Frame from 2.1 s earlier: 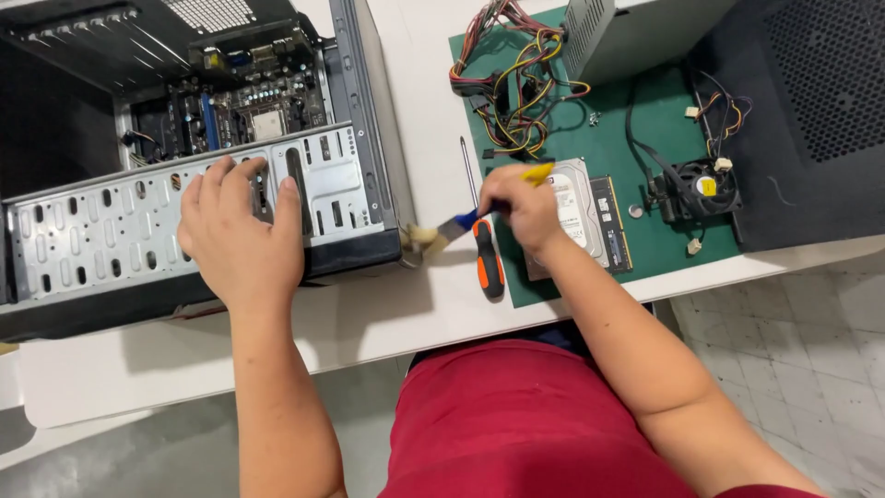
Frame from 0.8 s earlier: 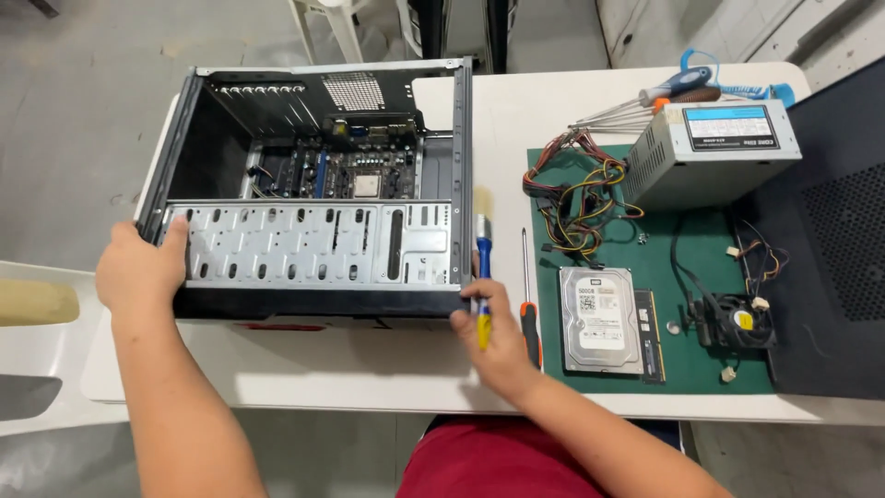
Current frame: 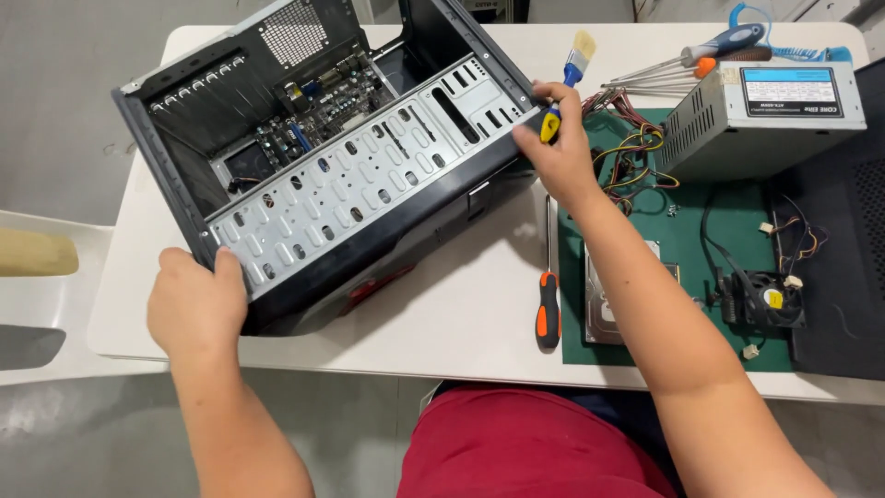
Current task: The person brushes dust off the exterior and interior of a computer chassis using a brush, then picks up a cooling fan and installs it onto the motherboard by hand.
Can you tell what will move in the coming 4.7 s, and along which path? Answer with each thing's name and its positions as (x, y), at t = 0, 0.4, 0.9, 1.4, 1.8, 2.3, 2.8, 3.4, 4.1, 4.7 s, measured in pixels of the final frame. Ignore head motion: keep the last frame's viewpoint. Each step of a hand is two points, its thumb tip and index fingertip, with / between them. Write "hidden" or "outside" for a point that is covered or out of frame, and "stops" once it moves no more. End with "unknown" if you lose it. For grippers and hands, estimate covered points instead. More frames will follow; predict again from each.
open black computer case: (329, 152) (322, 146) (315, 147) (321, 139) (322, 144) (339, 145) (355, 142) (361, 137) (347, 142) (325, 133)
paintbrush with blue and yellow handle: (567, 86) (514, 220) (547, 211) (483, 288) (493, 280) (481, 293) (514, 265) (491, 278) (458, 292) (453, 300)
left hand: (219, 251)/(194, 274) (355, 117)/(337, 89) (375, 100)/(371, 117) (471, 204)/(471, 124) (467, 201)/(475, 133) (467, 196)/(482, 138) (472, 197)/(489, 134) (410, 103)/(414, 84) (400, 100)/(406, 93) (397, 99)/(399, 94)
right hand: (519, 130)/(535, 93) (517, 275)/(527, 241) (560, 242)/(557, 215) (502, 305)/(491, 291) (505, 298)/(497, 287) (493, 306)/(483, 293) (528, 286)/(523, 266) (512, 308)/(500, 282) (475, 320)/(466, 292) (463, 315)/(459, 300)

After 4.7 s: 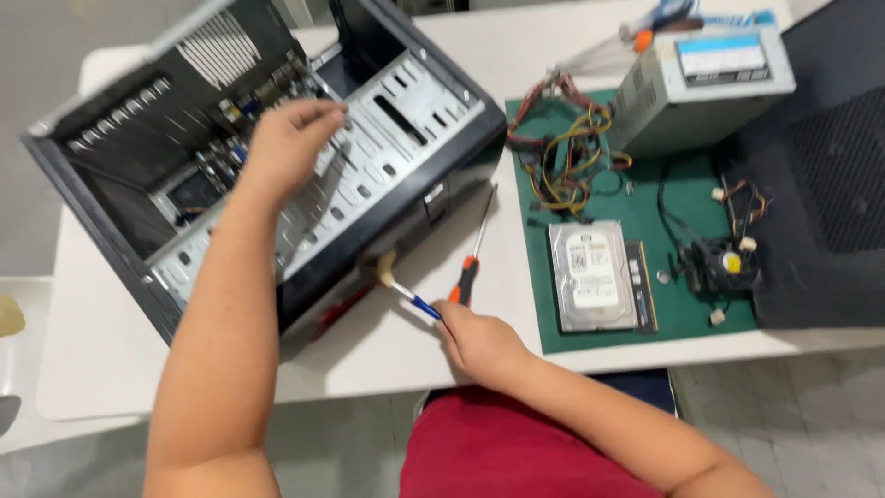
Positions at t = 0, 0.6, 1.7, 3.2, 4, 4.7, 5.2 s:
open black computer case: (270, 159) (267, 169) (265, 162) (259, 172) (262, 182) (271, 182) (274, 181)
paintbrush with blue and yellow handle: (429, 311) (437, 313) (442, 301) (444, 291) (425, 304) (432, 310) (403, 348)
left hand: (341, 116)/(344, 110) (337, 120)/(346, 117) (343, 121)/(348, 116) (341, 124)/(350, 124) stops
right hand: (440, 325)/(436, 310) (439, 329)/(446, 302) (449, 303)/(450, 309) (453, 298)/(447, 310) (435, 313)/(433, 343) (437, 308)/(426, 319) (402, 339)/(397, 352)

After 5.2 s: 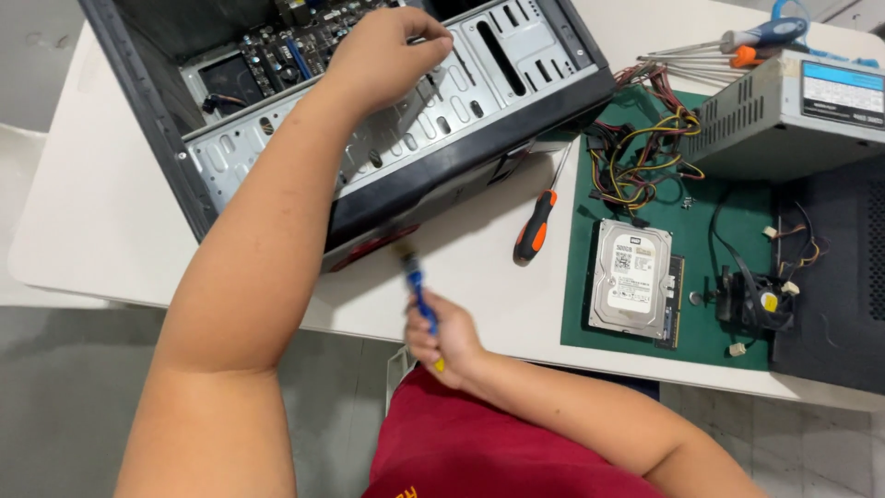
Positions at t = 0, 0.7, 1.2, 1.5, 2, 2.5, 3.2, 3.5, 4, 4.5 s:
open black computer case: (343, 83) (353, 90) (352, 93) (349, 100) (344, 92) (353, 96) (355, 100) stops
paintbrush with blue and yellow handle: (422, 302) (453, 291) (318, 361) (527, 237) (382, 321) (468, 262) (418, 304) (400, 306) (421, 286) (375, 320)
left hand: (446, 41)/(448, 47) (331, 85)/(327, 45) (252, 144)/(228, 107) (245, 142)/(225, 111) (243, 143)/(225, 112) (245, 144)/(227, 115) (240, 140)/(224, 114) (238, 141)/(223, 116) (237, 139)/(222, 114) (234, 138)/(222, 109)
right hand: (423, 292)/(415, 304) (456, 281)/(439, 285) (325, 357)/(310, 380) (535, 244)/(517, 246) (392, 324)/(380, 339) (473, 256)/(459, 264) (423, 296)/(407, 310) (406, 305)/(397, 318) (422, 281)/(411, 326) (377, 323)/(372, 339)

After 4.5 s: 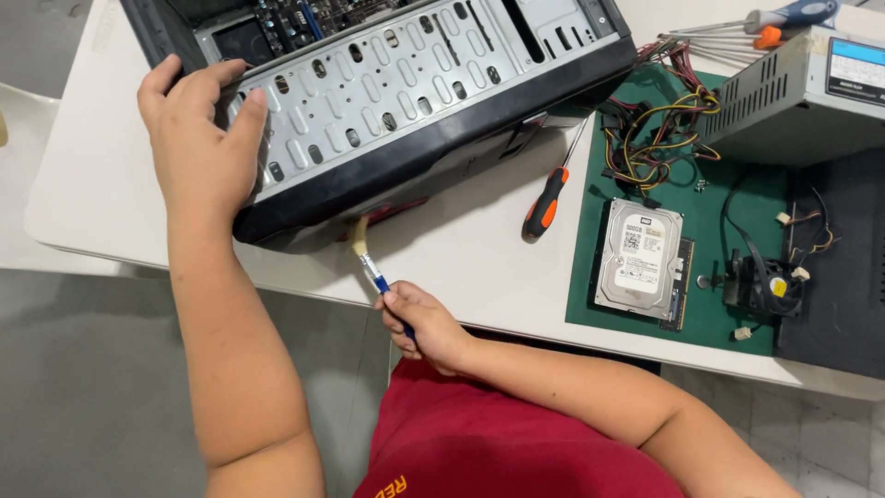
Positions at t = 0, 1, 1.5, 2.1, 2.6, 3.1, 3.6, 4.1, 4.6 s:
open black computer case: (373, 69) (366, 62) (355, 60) (364, 57) (353, 56) stops
paintbrush with blue and yellow handle: (384, 290) (420, 265) (588, 188) (512, 195) (592, 155) (412, 257) (561, 166) (610, 155) (413, 256)
left hand: (253, 97)/(242, 68) (257, 102)/(246, 73) (251, 105)/(240, 77) (239, 101)/(200, 75) (239, 105)/(216, 86) (240, 105)/(226, 87) stops
right hand: (387, 294)/(381, 310) (416, 262)/(408, 289) (594, 181)/(577, 190) (525, 222)/(513, 190) (611, 172)/(599, 146) (430, 286)/(429, 235) (566, 190)/(565, 151) (614, 174)/(620, 145) (427, 276)/(414, 239)

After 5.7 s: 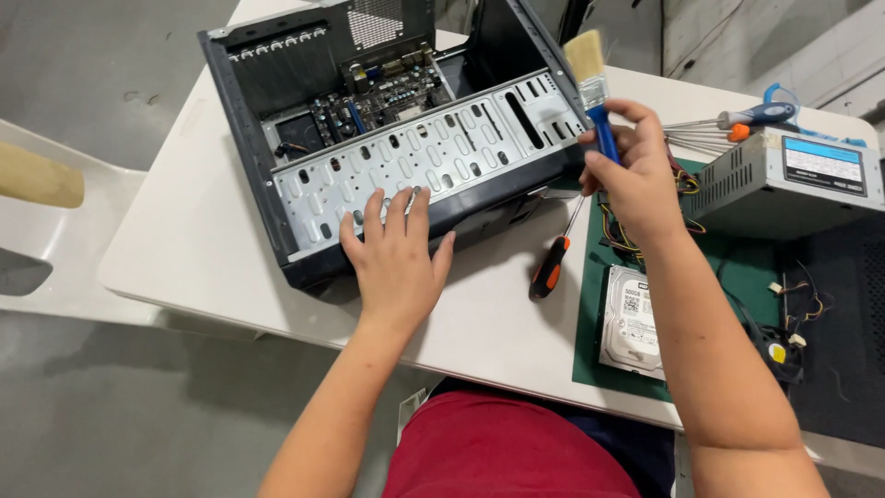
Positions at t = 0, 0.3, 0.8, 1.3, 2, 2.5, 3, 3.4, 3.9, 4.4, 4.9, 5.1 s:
open black computer case: (394, 138) (401, 139) (388, 145) (328, 163) (345, 175) (339, 179) (404, 199) (437, 203) (443, 211) (446, 207) (445, 201) (435, 201)
paintbrush with blue and yellow handle: (600, 118) (643, 108) (596, 170) (538, 210) (536, 144) (614, 176) (611, 289) (620, 327) (616, 340) (620, 344) (622, 335) (693, 298)
left hand: (448, 235)/(424, 194) (438, 249)/(422, 200) (373, 266)/(364, 210) (263, 307)/(264, 258) (295, 247)/(177, 233) (239, 199)/(169, 124) (279, 182)/(240, 93) (313, 177)/(280, 83) (325, 157)/(289, 91) (349, 135)/(290, 84) (330, 131)/(296, 125) (328, 136)/(297, 126)
right hand: (589, 156)/(609, 103) (603, 131)/(627, 111) (559, 198)/(577, 189) (514, 237)/(525, 232) (505, 198)/(519, 174) (591, 199)/(591, 172) (592, 301)/(586, 300) (595, 342)/(598, 334) (593, 363)/(596, 325) (594, 366)/(593, 333) (600, 364)/(607, 353) (669, 334)/(685, 295)

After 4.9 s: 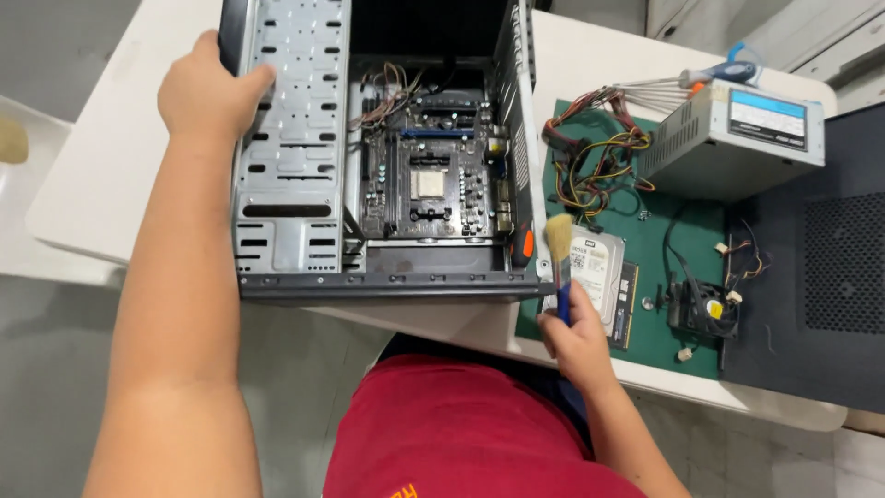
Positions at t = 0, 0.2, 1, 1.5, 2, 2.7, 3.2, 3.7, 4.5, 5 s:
open black computer case: (384, 149) (383, 154) (391, 145) (394, 154) (390, 134) (390, 113) (395, 116) (402, 132) (381, 109) (374, 101)
paintbrush with blue and yellow handle: (563, 288) (630, 250) (365, 195) outside outside outside outside (295, 116) (392, 158) (357, 248)
left hand: (263, 72)/(228, 66) (261, 78)/(229, 68) (255, 58)/(230, 46) (240, 42)/(220, 36) (240, 40)/(219, 35) (242, 44)/(221, 34) (244, 48)/(223, 39) (245, 49)/(223, 36) stops
right hand: (541, 316)/(548, 305) (606, 285)/(622, 247) (406, 200)/(368, 182) outside outside outside outside (311, 80)/(313, 83) (401, 126)/(407, 119) (381, 247)/(382, 251)

